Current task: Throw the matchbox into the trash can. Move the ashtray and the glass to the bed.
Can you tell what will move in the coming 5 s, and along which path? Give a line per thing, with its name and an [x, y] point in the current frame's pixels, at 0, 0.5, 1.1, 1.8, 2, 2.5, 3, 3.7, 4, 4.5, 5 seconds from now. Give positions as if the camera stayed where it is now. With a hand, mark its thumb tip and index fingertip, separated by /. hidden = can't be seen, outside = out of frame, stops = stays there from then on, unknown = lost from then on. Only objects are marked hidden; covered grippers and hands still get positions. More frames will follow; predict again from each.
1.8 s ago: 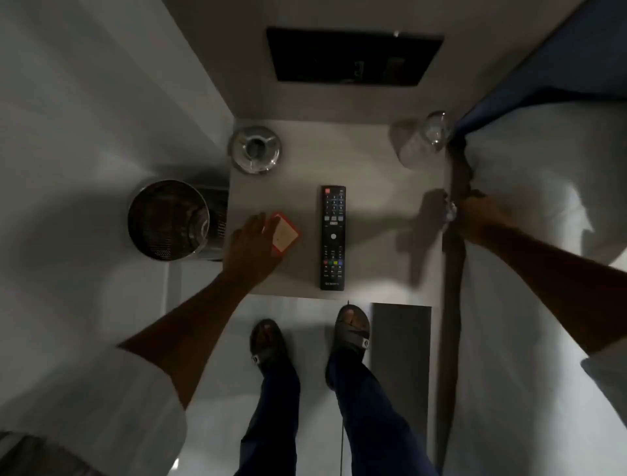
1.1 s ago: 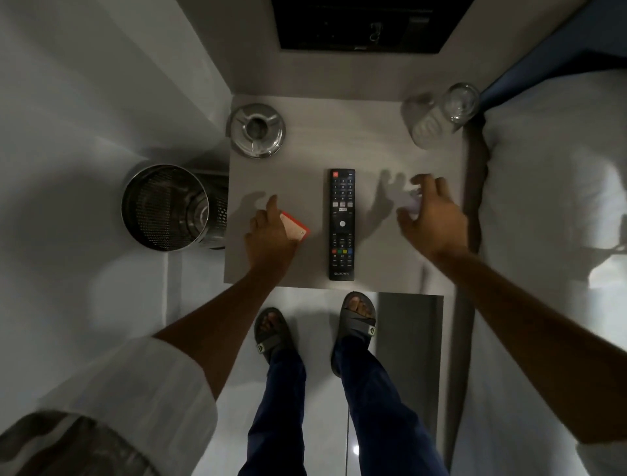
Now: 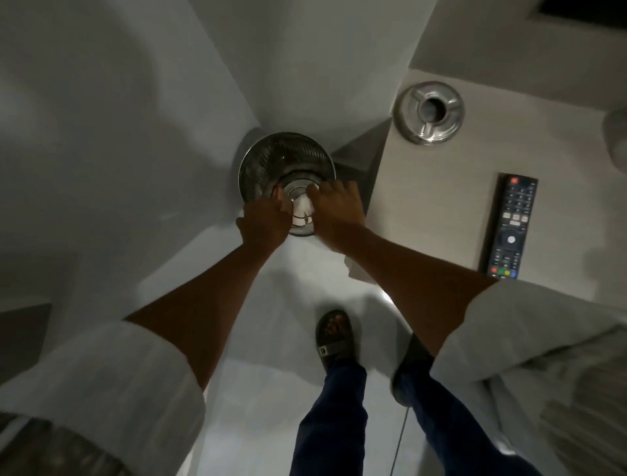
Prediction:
red-edged matchbox: [277, 194] [300, 200] stops
small white crumpled scrap: [302, 205] [316, 207] hidden hidden hidden hidden hidden hidden hidden hidden hidden
round steel ashtray: [429, 113] [429, 113] [433, 110] [451, 186] [519, 270] outside outside outside stops
black remote control: [511, 236] [511, 236] [511, 234] [549, 288] [618, 339] outside outside outside outside stops
clear drinking glass: [618, 145] [618, 145] [618, 145] [618, 145] [618, 145] [618, 145] [618, 145] outside [623, 144] outside outside
left hand: [284, 206]/[272, 207] [291, 216]/[290, 197] [428, 175]/[456, 113] [474, 218]/[477, 155] [541, 315]/[552, 242] outside outside outside outside outside outside
right hand: [312, 217]/[310, 190] [339, 214]/[335, 185] [501, 255]/[530, 235] [532, 327]/[572, 301] [597, 382]/outside outside outside outside outside outside outside

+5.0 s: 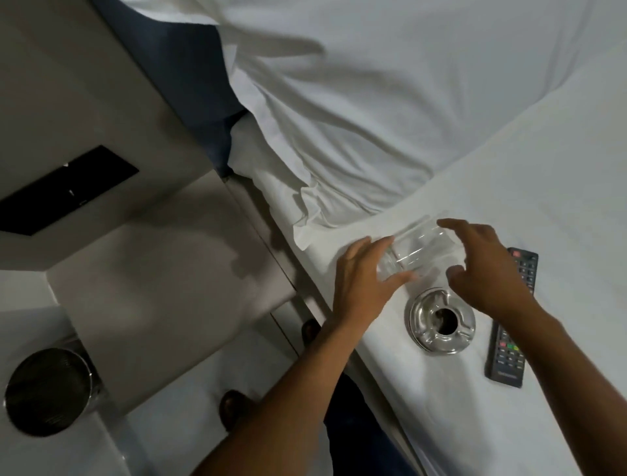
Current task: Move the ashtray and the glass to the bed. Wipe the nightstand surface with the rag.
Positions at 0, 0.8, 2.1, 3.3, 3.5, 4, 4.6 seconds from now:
clear drinking glass: [419, 246] [404, 250] [404, 250] [404, 250] [404, 250] hidden hidden
folded blue rag: hidden outside outside [213, 307] [200, 314] [217, 302] [152, 333]
left hand: [419, 276]/[394, 240] [171, 362]/[146, 341] outside [224, 332]/[210, 302] [180, 351]/[174, 332] [150, 344]/[130, 325] [147, 344]/[129, 324]
right hand: [454, 274]/[439, 224] [256, 342]/[230, 298] outside [246, 304]/[245, 285] [217, 302]/[223, 279] [209, 294]/[222, 265] [157, 334]/[164, 299]

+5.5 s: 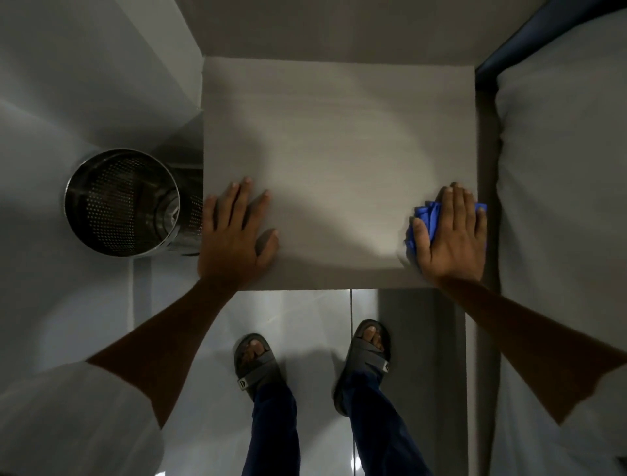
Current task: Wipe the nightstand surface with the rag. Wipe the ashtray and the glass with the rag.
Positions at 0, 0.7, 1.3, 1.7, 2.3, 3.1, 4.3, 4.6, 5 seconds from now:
folded blue rag: [443, 228] [433, 159] [315, 95] [266, 113] [300, 218] [326, 270] outside outside outside
left hand: [273, 229]/[261, 190] [274, 230]/[261, 190] [274, 234]/[262, 194] [273, 232]/[261, 191] [243, 291]/[217, 246] [317, 275]/[285, 246] outside outside [605, 329]/outside
right hand: [419, 219]/[451, 189] [402, 172]/[428, 141] [282, 119]/[301, 81] [246, 147]/[247, 106] [269, 249]/[285, 209] [328, 275]/[343, 274] outside outside outside

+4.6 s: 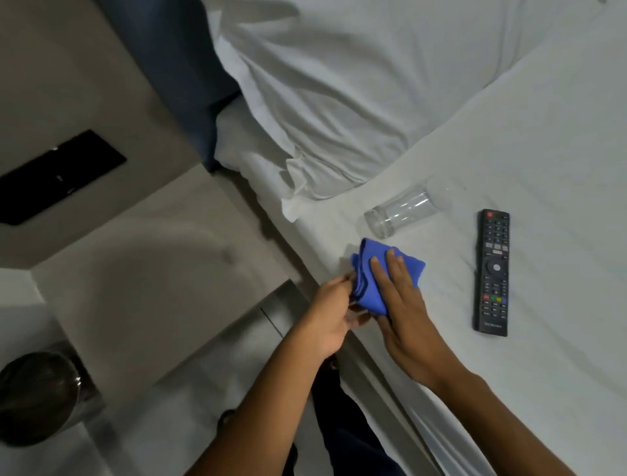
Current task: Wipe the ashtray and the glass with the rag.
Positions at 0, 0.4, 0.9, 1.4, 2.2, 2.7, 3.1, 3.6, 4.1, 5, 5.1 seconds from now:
round steel ashtray: [357, 297] [271, 291] [180, 361] [135, 383] [116, 339] [58, 285] stops
clear drinking glass: [407, 208] [407, 208] [407, 208] [407, 208] [407, 208] [407, 208] [407, 208] [407, 208] [426, 202] [158, 348] [140, 357]
folded blue rag: [386, 276] [249, 324] [201, 349] [167, 379] [136, 334] [188, 346] [186, 342] [296, 307] [473, 280] [155, 424] [129, 442]
left hand: [362, 274]/[378, 275] [224, 296]/[266, 289] [151, 359]/[170, 336] [103, 387]/[116, 370] [98, 350]/[92, 345] [59, 306]/[47, 293] [106, 310]/[90, 289] [265, 292]/[259, 271] [428, 221]/[421, 177] [87, 356]/[133, 337] [78, 367]/[108, 344]
right hand: [377, 306]/[378, 259] [260, 355]/[233, 308] [212, 380]/[179, 328] [183, 412]/[140, 367] [134, 333]/[142, 318] [185, 347]/[195, 329] [193, 345]/[189, 323] [291, 301]/[291, 279] [473, 286]/[481, 243] [172, 459]/[140, 392] [147, 471]/[110, 408]

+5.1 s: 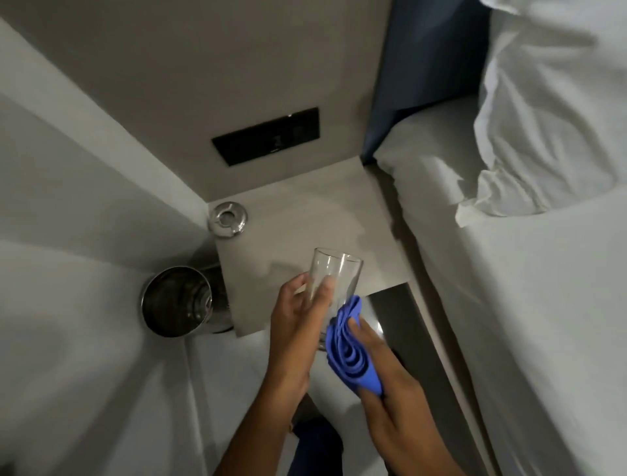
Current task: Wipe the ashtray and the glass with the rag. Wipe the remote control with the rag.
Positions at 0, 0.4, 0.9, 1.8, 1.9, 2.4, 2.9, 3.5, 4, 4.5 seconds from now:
clear drinking glass: [332, 292] [300, 314] [292, 344] [303, 301] [309, 297] [327, 308] [351, 203] [345, 172] stops
folded blue rag: [352, 348] [327, 307] [322, 328] [364, 316] [366, 312] [359, 248] [400, 242] [450, 269] [477, 261] outside
left hand: [332, 277]/[320, 272] [274, 295]/[287, 286] [278, 327]/[293, 319] [328, 322]/[268, 257] [333, 315]/[282, 257] [341, 325]/[328, 282] [366, 214]/[339, 200] [356, 181]/[335, 171] [377, 241]/[361, 214] outside
right hand: [356, 377]/[347, 316] [329, 329]/[323, 280] [321, 348]/[312, 299] [369, 306]/[355, 292] [373, 302]/[359, 288] [356, 252]/[342, 227] [401, 248]/[388, 228] [453, 266]/[458, 257] [491, 255]/[472, 245] outside

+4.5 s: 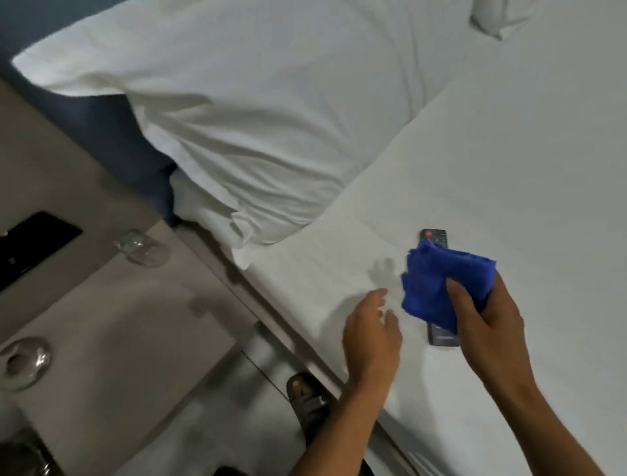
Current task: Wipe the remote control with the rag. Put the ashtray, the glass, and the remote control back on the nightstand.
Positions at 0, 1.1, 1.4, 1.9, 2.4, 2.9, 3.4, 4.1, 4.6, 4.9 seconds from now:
black remote control: [438, 287] [226, 348] [101, 399] [9, 455] outside outside [112, 400] [139, 355] stops
folded blue rag: [447, 285] [223, 288] [89, 396] outside [23, 408] outside [173, 443] [214, 398] outside outside
left hand: [385, 308]/[382, 283] [220, 364]/[224, 332] [113, 420]/[121, 375] outside/[56, 438] outside/[70, 461] outside/[53, 462] [123, 386]/[118, 393] [148, 345]/[129, 359] outside outside
right hand: [455, 281]/[453, 266] [245, 330]/[218, 280] [123, 436]/[70, 399] outside [84, 425]/[12, 391] outside [190, 454]/[164, 428] [234, 391]/[197, 384] outside outside

